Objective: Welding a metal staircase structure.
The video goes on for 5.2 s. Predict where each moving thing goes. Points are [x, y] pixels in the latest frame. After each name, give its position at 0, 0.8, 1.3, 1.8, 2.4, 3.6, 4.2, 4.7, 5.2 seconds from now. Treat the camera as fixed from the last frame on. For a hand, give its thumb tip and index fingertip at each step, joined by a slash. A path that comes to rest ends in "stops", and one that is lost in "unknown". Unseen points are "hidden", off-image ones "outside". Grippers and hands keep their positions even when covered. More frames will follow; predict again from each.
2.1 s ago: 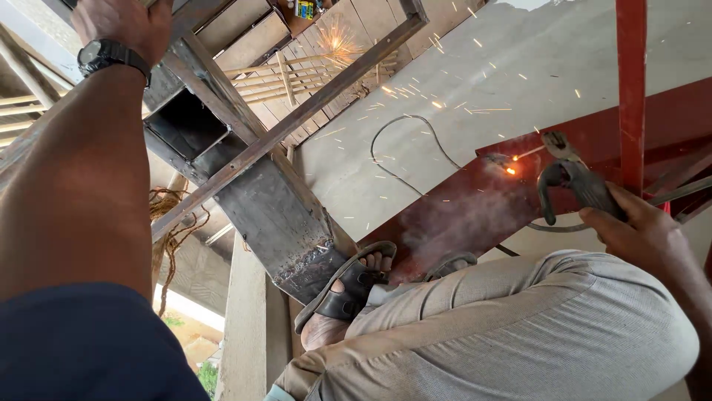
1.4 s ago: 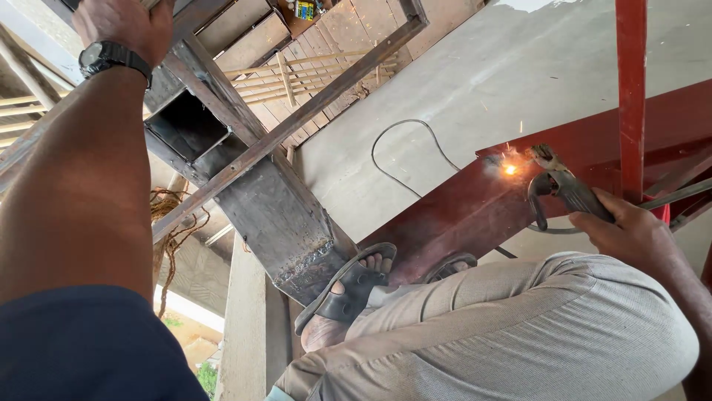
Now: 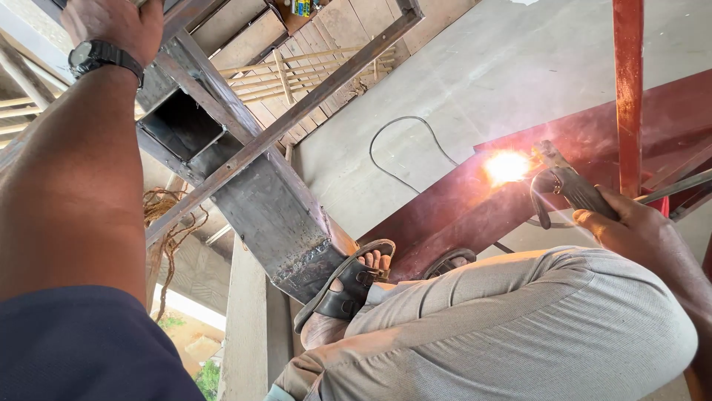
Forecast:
left hand: outside/[134, 1] outside/[127, 7] outside outside/[126, 2] outside/[127, 2] outside stops

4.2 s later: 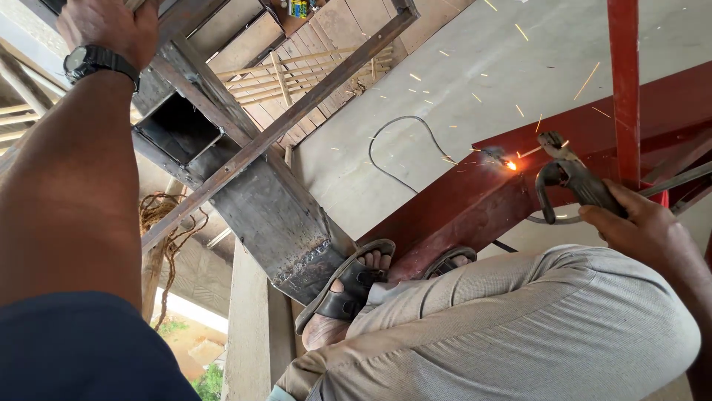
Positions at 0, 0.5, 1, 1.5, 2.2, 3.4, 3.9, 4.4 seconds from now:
welding electrode holder: [582, 180] [575, 187] [575, 188] [576, 186] [574, 187] [573, 192] [548, 205] [507, 237]
left hand: outside/[116, 4] outside/[116, 4] [138, 1]/[117, 4] outside/[116, 3] [137, 2]/[120, 15] unknown
right hand: [585, 213]/[591, 203] [580, 218]/[588, 210] [583, 218]/[599, 193] [584, 220]/[594, 201] [582, 218]/[589, 200] [580, 225]/[590, 210] [573, 244]/[578, 201] [630, 256]/[638, 224]

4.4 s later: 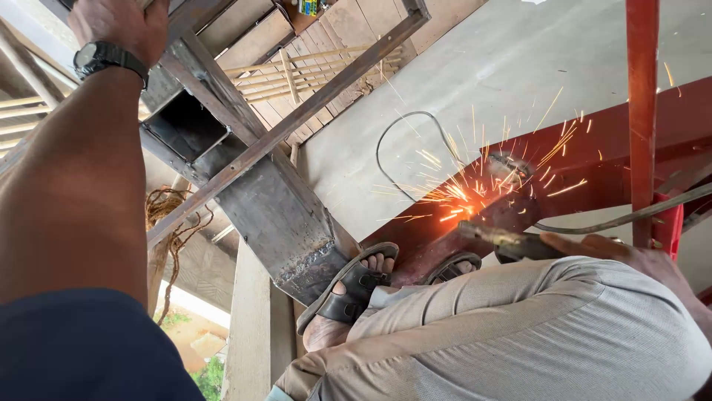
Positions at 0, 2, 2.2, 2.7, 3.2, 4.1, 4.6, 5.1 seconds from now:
welding electrode holder: [514, 243] [568, 209] [562, 210] [561, 215] [562, 209] [563, 201] [601, 259] [654, 249]
bundle of welding rods: [145, 3] outside outside outside outside outside outside outside
left hand: outside outside outside outside outside outside/[117, 5] outside outside
right hand: [639, 267]/[648, 235] [643, 245]/[666, 218] [597, 251]/[621, 223] [636, 258]/[658, 229] [632, 257]/[650, 228] [559, 248]/[586, 212] [589, 313]/[612, 283] [633, 275]/[656, 260]

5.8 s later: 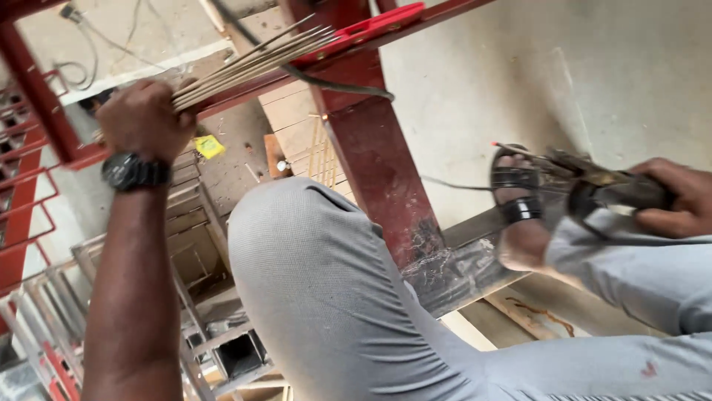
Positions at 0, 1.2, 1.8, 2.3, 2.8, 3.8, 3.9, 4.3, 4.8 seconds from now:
welding electrode holder: [606, 185] [494, 125] [506, 215] [482, 216] [472, 225] stops
bundle of welding rods: [250, 67] hidden hidden [147, 1] outside outside outside stops
right hand: [634, 217]/[626, 185] [509, 157]/[499, 143] [531, 230]/[521, 207] [502, 229]/[495, 211] [492, 241]/[483, 222] [490, 246]/[480, 223] stops

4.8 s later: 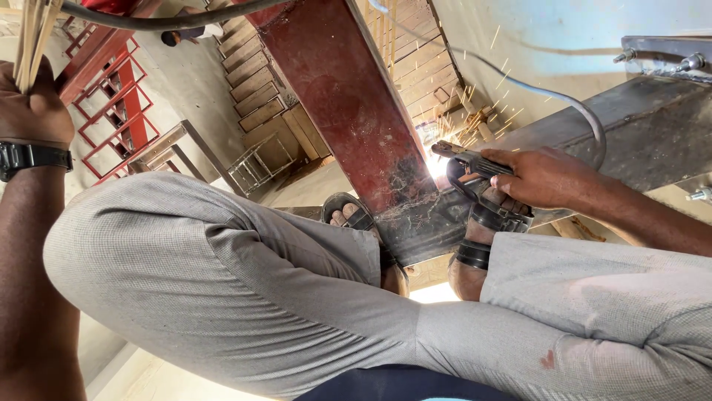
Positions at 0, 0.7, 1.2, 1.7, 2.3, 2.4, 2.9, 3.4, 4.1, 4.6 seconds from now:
welding electrode holder: [472, 162] [472, 166] [477, 153] [468, 165] [463, 173] [462, 173] [464, 164] [465, 172] [460, 172] [457, 165]
bundle of welding rods: [33, 43] [39, 48] [45, 55] [36, 69] [36, 70] [35, 70] [32, 70] [28, 64] [26, 69] [22, 65]
left hand: [39, 73]/[47, 75] [41, 79]/[54, 92] [46, 90]/[54, 95] [36, 98]/[45, 102] [37, 102]/[43, 105] [36, 101]/[44, 106] [34, 112]/[39, 113] [31, 108]/[37, 111] [28, 112]/[38, 119] [25, 106]/[34, 115]
right hand: [495, 185]/[487, 154] [495, 184]/[485, 155] [497, 171]/[488, 142] [491, 178]/[482, 151] [484, 187]/[478, 162] [483, 188]/[477, 163] [485, 180]/[480, 154] [487, 185]/[479, 158] [483, 186]/[470, 158] [479, 182]/[474, 156]

